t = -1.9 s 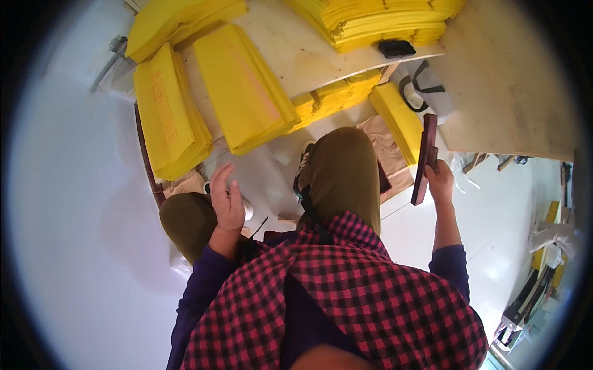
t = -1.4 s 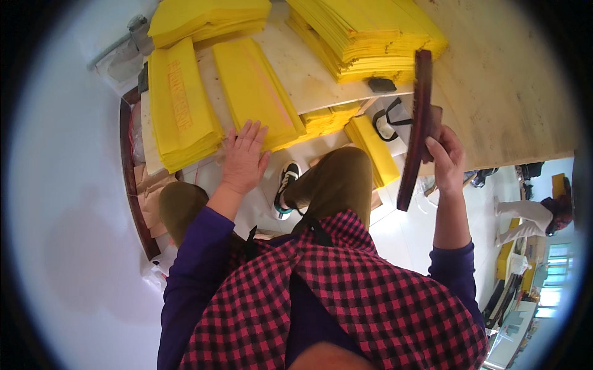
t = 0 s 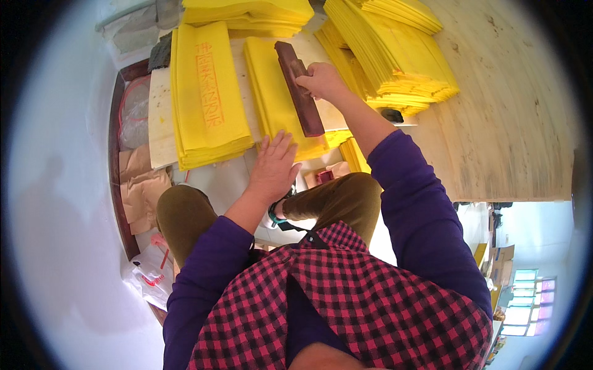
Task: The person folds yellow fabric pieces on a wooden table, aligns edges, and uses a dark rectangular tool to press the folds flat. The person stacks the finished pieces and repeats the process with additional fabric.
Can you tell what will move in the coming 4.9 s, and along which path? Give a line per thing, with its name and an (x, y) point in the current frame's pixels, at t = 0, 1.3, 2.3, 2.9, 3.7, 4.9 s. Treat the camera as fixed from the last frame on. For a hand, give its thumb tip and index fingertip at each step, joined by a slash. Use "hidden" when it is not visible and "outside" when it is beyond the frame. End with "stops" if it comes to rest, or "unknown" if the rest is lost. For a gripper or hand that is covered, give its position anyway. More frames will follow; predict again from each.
long dark wooden stamp: (299, 89) (288, 96) (287, 97) (344, 112) (351, 153) (348, 153)
left hand: (298, 165)/(294, 146) (297, 167)/(294, 149) (294, 167)/(291, 152) (284, 162)/(288, 144) (273, 134)/(261, 131) (272, 105)/(269, 96)
right hand: (298, 80)/(308, 85) (286, 89)/(294, 91) (282, 85)/(292, 87) (354, 100)/(350, 109) (358, 150)/(356, 156) (354, 154)/(352, 158)

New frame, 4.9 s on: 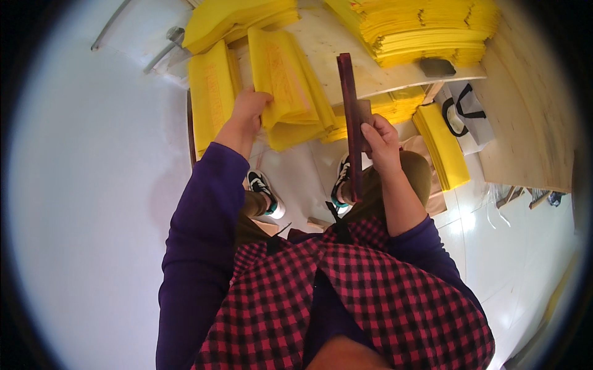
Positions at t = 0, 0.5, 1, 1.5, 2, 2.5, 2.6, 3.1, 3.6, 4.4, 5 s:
long dark wooden stamp: (355, 126) (355, 126) (352, 125) (352, 125) (351, 125) (354, 124) (354, 124) (357, 123) (358, 123) (357, 116) (311, 74)
folded yellow fabric piece: (283, 79) (213, 72) (210, 94) (213, 93) (213, 94) (213, 97) stops
left hand: (272, 95)/(273, 87) (203, 99)/(206, 86) (203, 120)/(206, 109) (206, 116)/(210, 108) (204, 117)/(205, 108) (201, 113)/(185, 107) (198, 111)/(184, 107) (191, 117)/(180, 107) (113, 311)/(116, 292) (248, 178)/(248, 150) (297, 148)/(286, 126)

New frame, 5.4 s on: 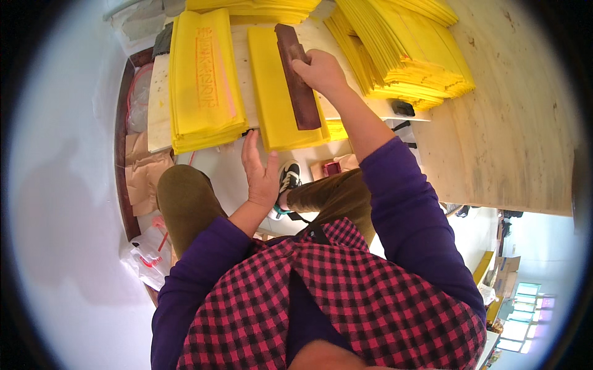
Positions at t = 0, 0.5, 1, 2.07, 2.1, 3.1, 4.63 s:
long dark wooden stamp: (298, 77) (290, 80) (288, 81) (284, 87) (285, 87) (352, 81) (380, 217)
left hand: (273, 153)/(256, 133) (269, 149)/(258, 140) (264, 147)/(260, 140) (260, 151)/(264, 145) (259, 151)/(264, 145) (251, 151)/(257, 151) (267, 105)/(267, 105)
right hand: (294, 63)/(306, 67) (284, 68)/(295, 68) (284, 69)/(294, 70) (280, 76)/(289, 79) (280, 76)/(289, 79) (360, 69)/(357, 74) (384, 214)/(385, 220)

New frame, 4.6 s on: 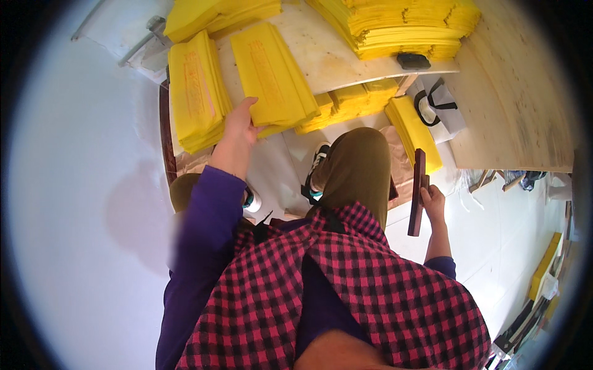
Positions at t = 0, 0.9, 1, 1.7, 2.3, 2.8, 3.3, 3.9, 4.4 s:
long dark wooden stamp: (419, 191) (421, 193) (420, 192) (425, 195) (424, 196) (425, 196) (449, 146) (299, 58) (274, 69)
folded yellow fabric piece: (271, 77) (222, 59) (213, 58) (189, 83) (190, 83) (194, 89) stops
left hand: (254, 97)/(260, 97) (212, 66)/(215, 57) (198, 66)/(202, 57) (180, 92)/(182, 80) (182, 91)/(185, 84) (170, 93)/(161, 85) (249, 144)/(250, 137) (280, 142)/(279, 131) (273, 123)/(281, 121)
right hand: (423, 189)/(425, 195) (425, 190)/(427, 197) (425, 190)/(428, 196) (430, 190)/(431, 197) (429, 192)/(430, 198) (430, 192)/(431, 199) (455, 149)/(459, 154) (296, 50)/(314, 51) (264, 62)/(279, 59)

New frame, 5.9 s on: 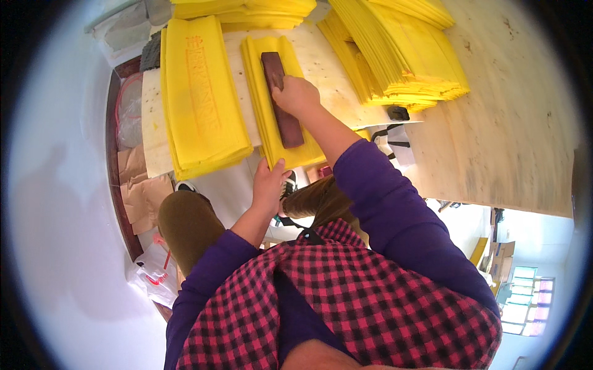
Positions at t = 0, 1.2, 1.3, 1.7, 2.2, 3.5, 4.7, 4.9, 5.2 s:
long dark wooden stamp: (282, 99) (390, 199) (377, 203) (346, 202) (329, 194) hidden hidden hidden hidden
folded yellow fabric piece: (280, 102) (280, 102) (280, 102) (280, 102) (280, 102) (301, 115) (330, 162) (315, 130) (234, 88)
left hand: (281, 159)/(283, 153) (260, 163)/(252, 153) (257, 166)/(247, 153) (254, 168)/(245, 153) (257, 168)/(246, 152) (291, 156)/(286, 148) (325, 172)/(323, 139) (301, 141)/(300, 103) (202, 78)/(207, 56)
right hand: (277, 89)/(287, 89) (395, 202)/(399, 202) (380, 204)/(384, 204) (347, 203)/(349, 203) (335, 197)/(334, 198) (365, 158)/(347, 155) (356, 209)/(349, 177) (349, 186)/(343, 146) (270, 123)/(261, 90)

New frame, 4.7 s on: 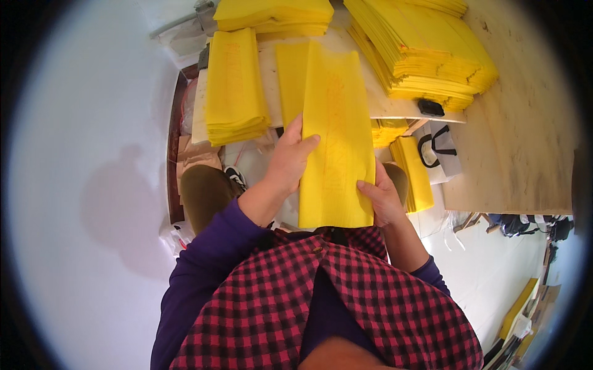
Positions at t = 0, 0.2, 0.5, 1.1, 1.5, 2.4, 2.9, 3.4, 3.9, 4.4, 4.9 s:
folded yellow fabric piece: (336, 137) (313, 102) (252, 75) (241, 78) (237, 77) stops
thin stack of yellow fabric: (292, 79) (292, 79) (292, 79) (292, 79) (292, 79) (307, 96) (320, 96) (330, 100) (336, 103) (324, 101) (313, 99)
left hand: (319, 137)/(321, 111) (286, 102)/(289, 77) (225, 66)/(229, 53) (221, 72)/(222, 65) (215, 70)/(203, 64) (285, 149)/(284, 148) (309, 133)/(312, 128) (303, 135)/(304, 127) (298, 133)/(299, 127) (292, 133)/(293, 132) (286, 134)/(284, 133)
right hand: (358, 182)/(357, 153) (341, 150)/(340, 117) (272, 96)/(270, 74) (261, 85)/(260, 72) (254, 81)/(255, 71) (341, 118)/(335, 126) (345, 124)/(340, 122) (427, 135)/(421, 135) (376, 205)/(379, 207) (374, 205)/(374, 204) (369, 204)/(369, 205)

